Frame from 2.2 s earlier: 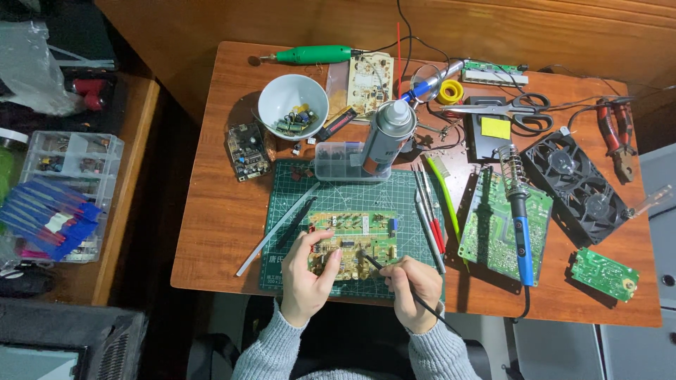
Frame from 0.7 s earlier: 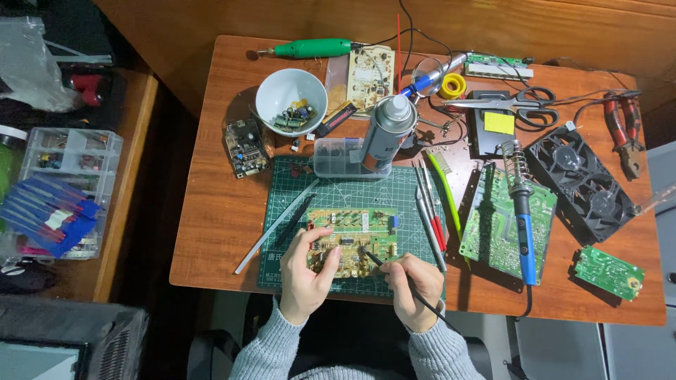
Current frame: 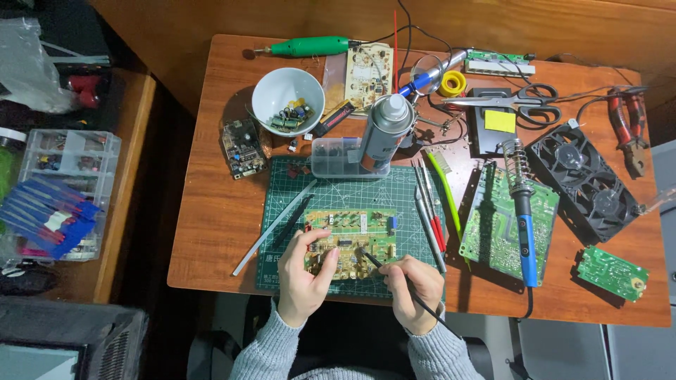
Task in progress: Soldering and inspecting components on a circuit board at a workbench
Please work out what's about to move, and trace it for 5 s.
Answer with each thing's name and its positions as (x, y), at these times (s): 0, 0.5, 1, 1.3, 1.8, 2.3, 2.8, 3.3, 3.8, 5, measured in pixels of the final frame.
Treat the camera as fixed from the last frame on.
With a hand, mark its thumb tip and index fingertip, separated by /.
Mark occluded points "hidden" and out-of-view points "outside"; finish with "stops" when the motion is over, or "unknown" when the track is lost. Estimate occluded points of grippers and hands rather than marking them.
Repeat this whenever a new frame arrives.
right hand: (396, 264)/(381, 272) (396, 264)/(381, 272) (397, 264)/(380, 272) (396, 264)/(381, 273) (396, 265)/(380, 272) (379, 275)/(369, 282) (392, 266)/(375, 272) (393, 270)/(376, 280) (398, 273)/(375, 283) (404, 269)/(381, 276)

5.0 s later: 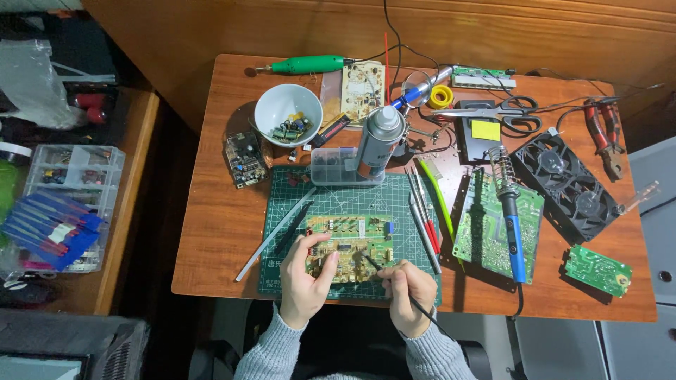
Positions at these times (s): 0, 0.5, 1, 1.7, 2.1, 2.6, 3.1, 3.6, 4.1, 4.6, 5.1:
thin black brush: (408, 296) (408, 297) (403, 280) (389, 277) (390, 277) (402, 279) (405, 289) (402, 291) stops
right hand: (401, 269)/(379, 277) (396, 269)/(380, 275) (394, 263)/(378, 256) (375, 263)/(365, 256) (376, 263)/(364, 257) (389, 266)/(375, 265) (411, 280)/(382, 277) (395, 271)/(374, 277) (389, 270)/(380, 289) (401, 272)/(382, 285) (398, 271)/(380, 287)

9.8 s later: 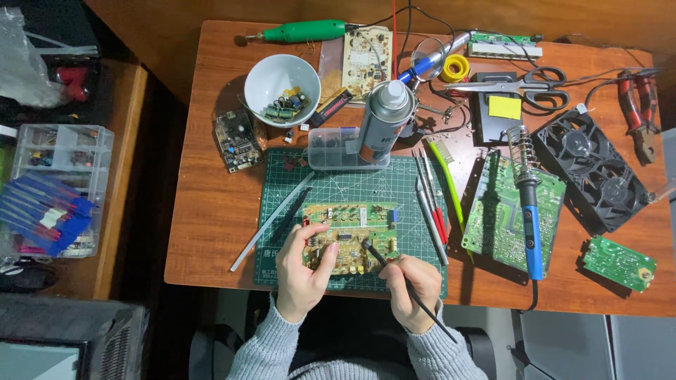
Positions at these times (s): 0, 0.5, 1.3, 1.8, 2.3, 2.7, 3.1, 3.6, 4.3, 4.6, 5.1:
right hand: (392, 265)/(382, 279) (396, 266)/(382, 278) (400, 267)/(384, 280) (410, 271)/(389, 287) (417, 286)/(386, 268) (413, 273)/(387, 282) (403, 278)/(386, 293) (402, 272)/(382, 286) (412, 276)/(386, 290) stops

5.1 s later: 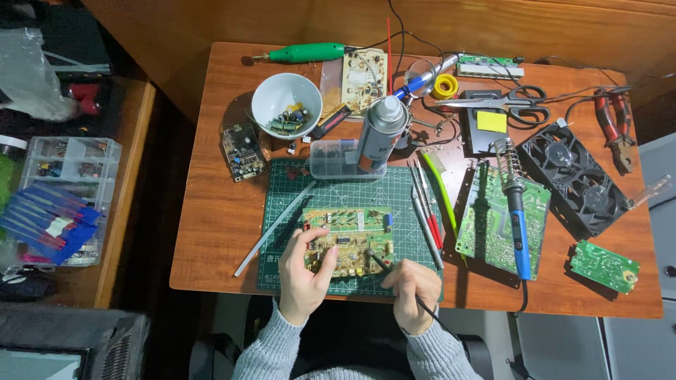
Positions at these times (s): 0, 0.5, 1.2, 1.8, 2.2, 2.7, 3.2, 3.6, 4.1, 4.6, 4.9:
thin black brush: (414, 296) (414, 294) (407, 285) (409, 286) (408, 286) (407, 286) (404, 287) stops
right hand: (410, 272)/(383, 288) (412, 275)/(387, 288) (397, 264)/(382, 271) (396, 266)/(379, 272) (394, 266)/(380, 272) (393, 265)/(379, 272) (389, 264)/(377, 271) stops

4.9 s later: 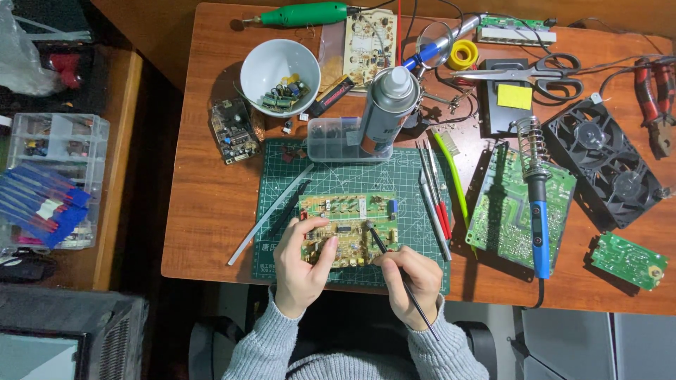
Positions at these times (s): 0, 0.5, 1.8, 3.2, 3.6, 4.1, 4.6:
left hand: (331, 237)/(326, 223) (331, 238)/(325, 223) (331, 237)/(325, 223) (331, 237)/(312, 214) (331, 237)/(311, 212) (337, 240)/(315, 215) (338, 240)/(321, 218)
right hand: (387, 259)/(376, 264) (386, 258)/(375, 263) (407, 262)/(379, 270) (399, 279)/(369, 274) (411, 281)/(375, 277) (415, 279)/(372, 280) (407, 272)/(374, 276)

